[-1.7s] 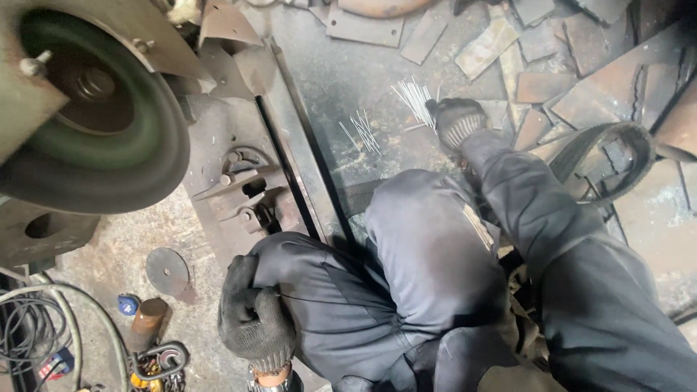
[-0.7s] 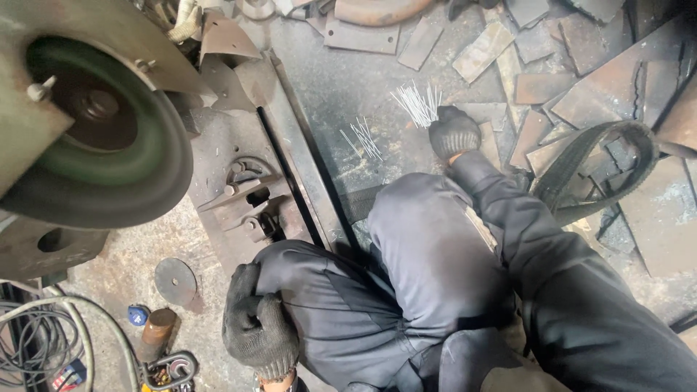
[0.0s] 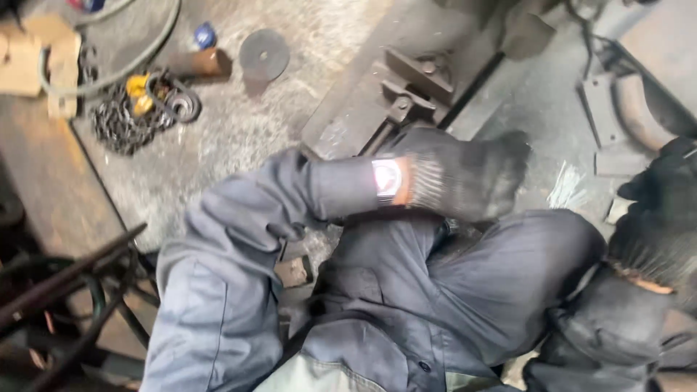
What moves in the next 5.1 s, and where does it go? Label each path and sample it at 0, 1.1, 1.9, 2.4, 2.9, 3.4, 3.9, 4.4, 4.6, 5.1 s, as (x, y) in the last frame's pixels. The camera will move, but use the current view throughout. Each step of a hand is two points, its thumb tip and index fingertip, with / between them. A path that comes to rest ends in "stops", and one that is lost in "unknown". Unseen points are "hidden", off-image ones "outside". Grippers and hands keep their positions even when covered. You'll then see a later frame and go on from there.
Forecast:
thin metal rod: hidden (563, 84) (551, 94) (523, 96) (497, 90) (493, 90) (493, 86) stops
left hand: (485, 178)/(485, 158) (486, 162)/(474, 163) (548, 133)/(546, 121) (519, 119)/(515, 104) (487, 110)/(487, 97) (487, 108)/(485, 98) (489, 106)/(487, 95) (489, 108)/(485, 98) (495, 105)/(490, 99) (483, 101)/(479, 89)
right hand: (673, 155)/(648, 169) (550, 106)/(548, 96) (532, 136)/(532, 127) (502, 138)/(502, 132) (488, 132)/(487, 133) (480, 129)/(484, 137) (480, 128)/(481, 141) (478, 129)/(487, 137) (484, 128)/(486, 138) (478, 127)/(486, 137)

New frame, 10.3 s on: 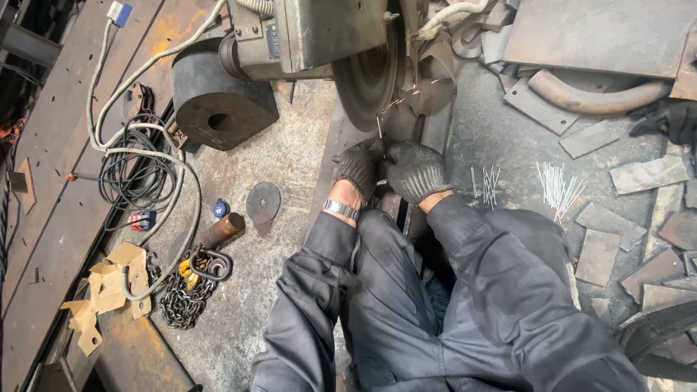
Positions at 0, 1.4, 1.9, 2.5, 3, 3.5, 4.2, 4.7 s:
thin metal rod: (380, 130) (381, 127) (379, 128) (381, 130) (380, 130) (376, 131) (401, 146) (410, 144)
left hand: (379, 151)/(380, 145) (386, 139)/(383, 137) (386, 142)/(381, 139) (388, 141)/(388, 140) (390, 143)/(384, 138) (385, 145)/(378, 139) (397, 164)/(397, 170) (422, 164)/(418, 147)
right hand: (378, 159)/(392, 165) (379, 160)/(391, 162) (381, 164)/(391, 163) (384, 162)/(391, 164) (382, 166)/(392, 165) (381, 167)/(390, 168) (410, 152)/(416, 119) (425, 163)/(428, 156)

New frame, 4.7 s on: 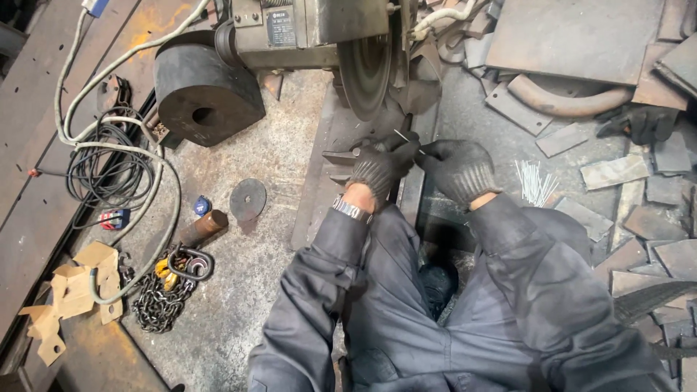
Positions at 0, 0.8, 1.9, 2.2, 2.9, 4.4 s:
thin metal rod: (407, 140) (389, 125) (386, 127) (386, 127) (383, 127) (389, 123)
left hand: (420, 159)/(415, 143) (403, 138)/(400, 133) (389, 139)/(386, 135) (391, 139)/(386, 133) (385, 144)/(385, 142) (395, 137)/(393, 134)
right hand: (421, 159)/(423, 153) (396, 154)/(402, 159) (394, 154)/(401, 161) (391, 156)/(398, 161) (386, 157)/(393, 162) (389, 150)/(400, 157)

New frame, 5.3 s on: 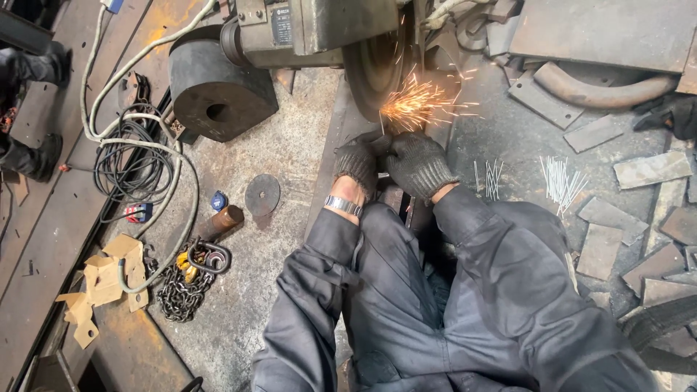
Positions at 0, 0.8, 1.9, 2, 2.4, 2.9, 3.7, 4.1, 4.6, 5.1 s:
thin metal rod: (382, 124) (385, 120) (381, 123) (380, 123) (382, 120) (381, 121) (376, 124) (376, 124) (409, 135) (412, 137)
left hand: (397, 138)/(392, 130) (391, 134)/(386, 132) (390, 134)/(383, 130) (388, 136)/(385, 131) (386, 132)/(382, 131) (392, 136)/(386, 135) (390, 138)/(383, 134) (384, 142)/(381, 138) (417, 153)/(412, 145) (414, 144)/(416, 135)
right hand: (384, 157)/(395, 157) (385, 150)/(397, 155) (382, 153)/(392, 157) (382, 153)/(393, 158) (381, 148)/(395, 154) (383, 155)/(392, 155) (382, 156)/(391, 158) (378, 160)/(376, 163) (408, 178)/(400, 177) (409, 164)/(419, 162)

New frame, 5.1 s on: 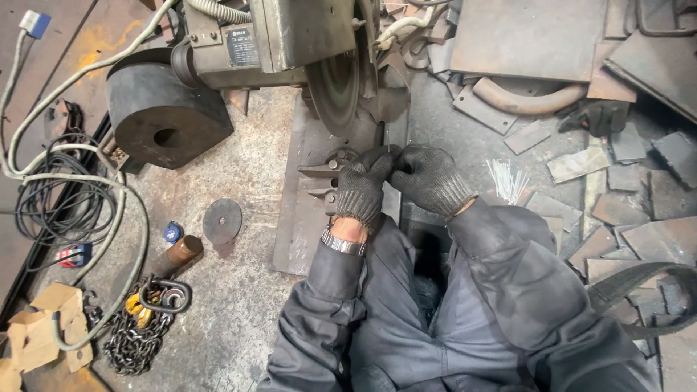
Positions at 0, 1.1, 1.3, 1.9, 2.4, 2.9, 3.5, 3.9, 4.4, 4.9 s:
thin metal rod: hidden hidden hidden hidden (526, 156) (430, 127) (368, 142) (363, 139) (360, 138) (358, 140)
left hand: (393, 156)/(393, 148) (426, 150)/(428, 155) (444, 146)/(446, 156) (426, 155)/(432, 160) (410, 153)/(414, 153) (401, 153)/(400, 144) (372, 150)/(374, 145) (370, 149)/(368, 149) (368, 152)/(365, 146) (367, 153)/(364, 144)
right hand: (387, 176)/(396, 173) (470, 184)/(474, 192) (501, 173)/(517, 173) (519, 185)/(518, 178) (533, 166)/(533, 160) (446, 151)/(446, 134) (377, 172)/(377, 178) (371, 169)/(376, 172) (362, 171)/(375, 176) (359, 168)/(372, 174)

